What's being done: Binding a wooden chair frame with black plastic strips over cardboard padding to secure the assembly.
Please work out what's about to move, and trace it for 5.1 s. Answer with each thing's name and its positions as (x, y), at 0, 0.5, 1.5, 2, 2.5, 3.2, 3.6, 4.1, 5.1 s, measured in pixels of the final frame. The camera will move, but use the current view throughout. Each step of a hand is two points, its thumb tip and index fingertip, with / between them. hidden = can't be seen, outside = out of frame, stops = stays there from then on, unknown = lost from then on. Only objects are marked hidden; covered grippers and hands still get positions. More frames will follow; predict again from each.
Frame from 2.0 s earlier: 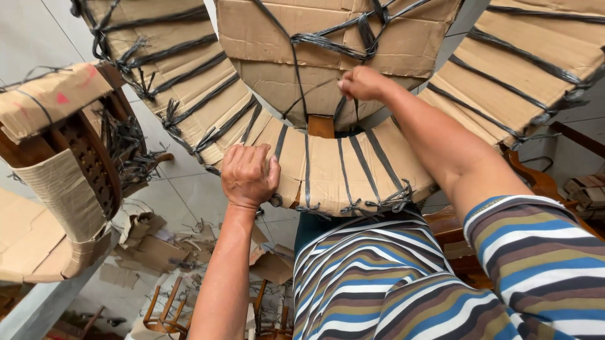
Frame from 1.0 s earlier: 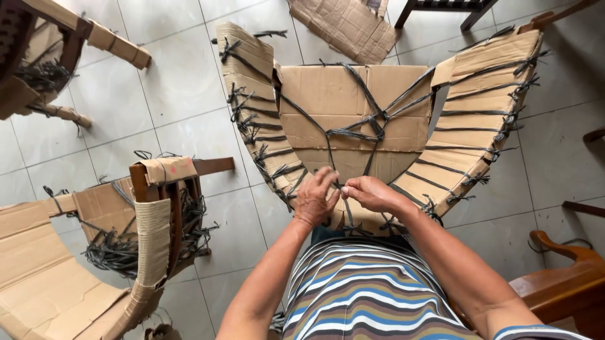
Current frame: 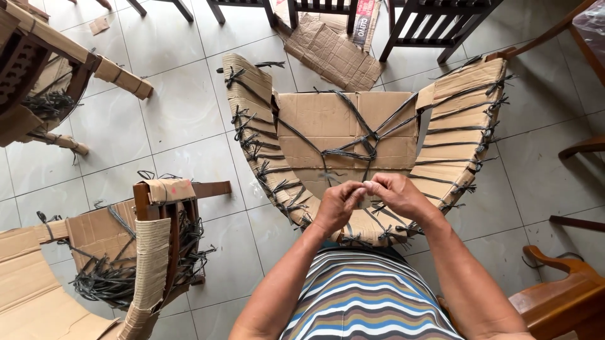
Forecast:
black plastic strip: (365, 187) (369, 175) (319, 198) (324, 190) (312, 153) (320, 181) (324, 196) (292, 210) (317, 192)
left hand: (364, 192)/(366, 185) (351, 187)/(352, 186) (306, 170)/(311, 172) (300, 162)/(303, 165) (305, 151)/(306, 155) (182, 185)/(185, 188) (314, 201)/(312, 177) (325, 234)/(337, 234) (353, 221)/(358, 228)
right hand: (369, 187)/(370, 196) (391, 162)/(393, 180) (443, 144)/(437, 151) (340, 212)/(336, 218) (328, 192)/(323, 176) (434, 169)/(432, 184) (362, 196)/(363, 206) (331, 220)/(337, 232) (360, 205)/(355, 210)

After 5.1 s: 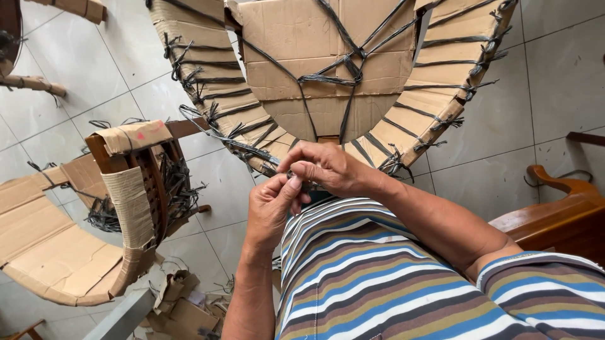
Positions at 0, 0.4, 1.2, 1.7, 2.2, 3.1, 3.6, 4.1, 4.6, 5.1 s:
black plastic strip: (248, 150) (227, 176) (187, 198) (235, 166) (405, 142) (365, 117) (310, 135) (287, 174) (295, 182) (294, 182)
left hand: (296, 178)/(303, 185) (160, 175)/(172, 172) (144, 203)/(146, 200) (192, 182)/(199, 181) (257, 191)/(262, 189) (302, 194)/(308, 194) (279, 200)/(284, 203) (271, 219)/(276, 227) (282, 189)/(290, 191) (296, 179)/(296, 175)
right hand: (294, 165)/(293, 169) (298, 174)/(292, 182) (224, 194)/(233, 156) (259, 163)/(258, 167) (357, 53)/(358, 58) (312, 142)/(313, 144) (322, 117)/(334, 120) (325, 125)/(331, 130) (303, 175)/(309, 174) (293, 176)/(297, 179)

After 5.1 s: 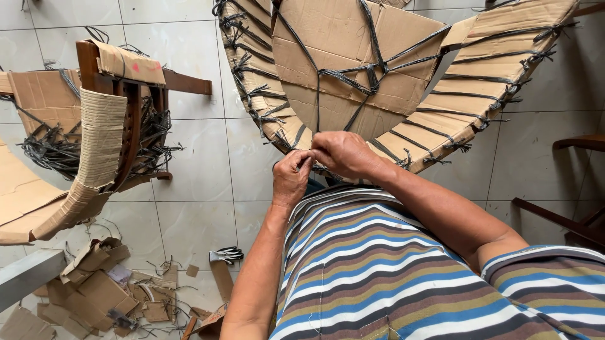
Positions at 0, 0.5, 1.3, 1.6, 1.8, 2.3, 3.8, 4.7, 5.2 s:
black plastic strip: (312, 157) (315, 155) (314, 149) (300, 153) (300, 149) (301, 151) (306, 159) (312, 154) (318, 150)
left hand: (314, 155)/(315, 151) (314, 154)/(315, 156) (305, 151)/(305, 152) (306, 152)/(306, 153) (305, 152)/(305, 153) (295, 151)/(299, 155) (310, 162)/(308, 168) (297, 166)/(301, 176) (297, 147)/(305, 151)
right hand: (315, 150)/(317, 154) (313, 147)/(313, 152) (332, 134)/(332, 137) (312, 148)/(297, 134) (305, 154)/(295, 142) (308, 153)/(307, 146) (305, 160)/(307, 163) (315, 143)/(319, 143) (336, 138)/(342, 142)

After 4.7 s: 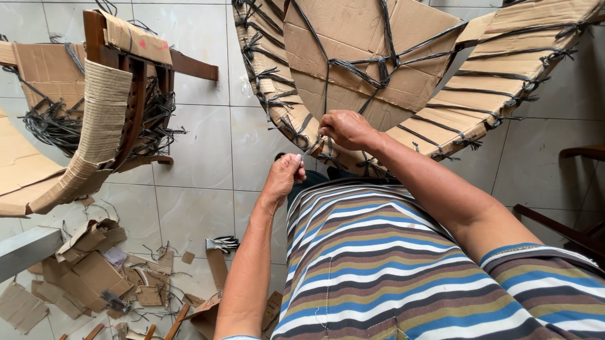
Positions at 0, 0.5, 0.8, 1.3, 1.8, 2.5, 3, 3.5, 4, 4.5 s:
black plastic strip: (317, 144) (323, 140) (322, 139) (318, 140) (316, 136) (321, 134) (317, 130) (313, 135) (308, 131) (303, 131)
left hand: (301, 155)/(304, 165) (302, 135)/(310, 140) (308, 141)/(309, 134) (302, 155)/(301, 157) (305, 150)/(310, 153) (313, 135)/(316, 137) (319, 138)/(317, 138) (312, 134)/(313, 136) (312, 145)/(301, 127) (308, 145)/(299, 124)
right hand: (321, 132)/(324, 133) (342, 129)/(347, 133) (343, 131)/(348, 132) (336, 123)/(341, 126) (331, 118)/(334, 122) (336, 121)/(340, 126) (317, 117)/(313, 113) (315, 133)/(314, 135) (312, 133)/(313, 133) (313, 140)/(308, 135)

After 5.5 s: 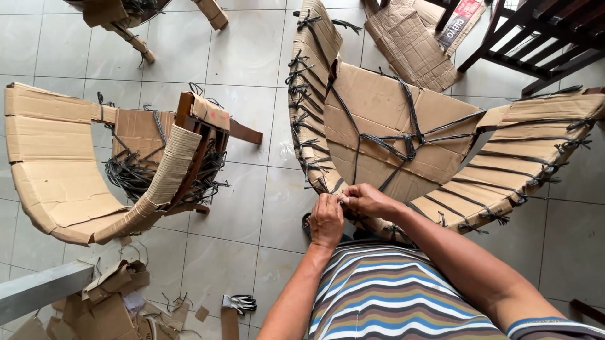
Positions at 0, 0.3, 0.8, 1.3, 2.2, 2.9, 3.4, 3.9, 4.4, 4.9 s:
left hand: (337, 202)/(337, 200) (342, 205)/(338, 202) (337, 203)/(337, 203) (333, 209)/(331, 210) (300, 240)/(297, 239) (197, 206)/(194, 200) (174, 181)/(165, 172) (189, 153)/(176, 143) (196, 133)/(187, 130) (194, 133)/(180, 123)
right hand: (342, 200)/(344, 206) (341, 200)/(344, 205) (340, 199)/(342, 203) (341, 194)/(344, 195) (347, 188)/(351, 181) (343, 164)/(347, 160) (332, 148)/(338, 147) (329, 106)/(330, 109) (321, 93)/(327, 96) (322, 107)/(327, 116)

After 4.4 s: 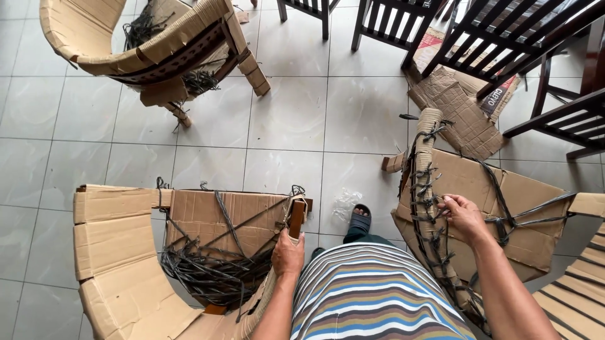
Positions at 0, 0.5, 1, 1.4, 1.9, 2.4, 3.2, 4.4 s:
left hand: (302, 235)/(288, 230) (305, 238)/(285, 225) (305, 241)/(283, 220) (308, 236)/(283, 213) (313, 195)/(302, 188) (302, 197)/(301, 195) (297, 197)/(296, 193) (310, 195)/(301, 188)
right hand: (446, 196)/(444, 195) (455, 215)/(451, 218) (453, 227)/(457, 226) (453, 234)/(458, 235) (450, 217)/(448, 219) (442, 223)/(436, 228) (444, 228)/(437, 237) (452, 208)/(446, 218)

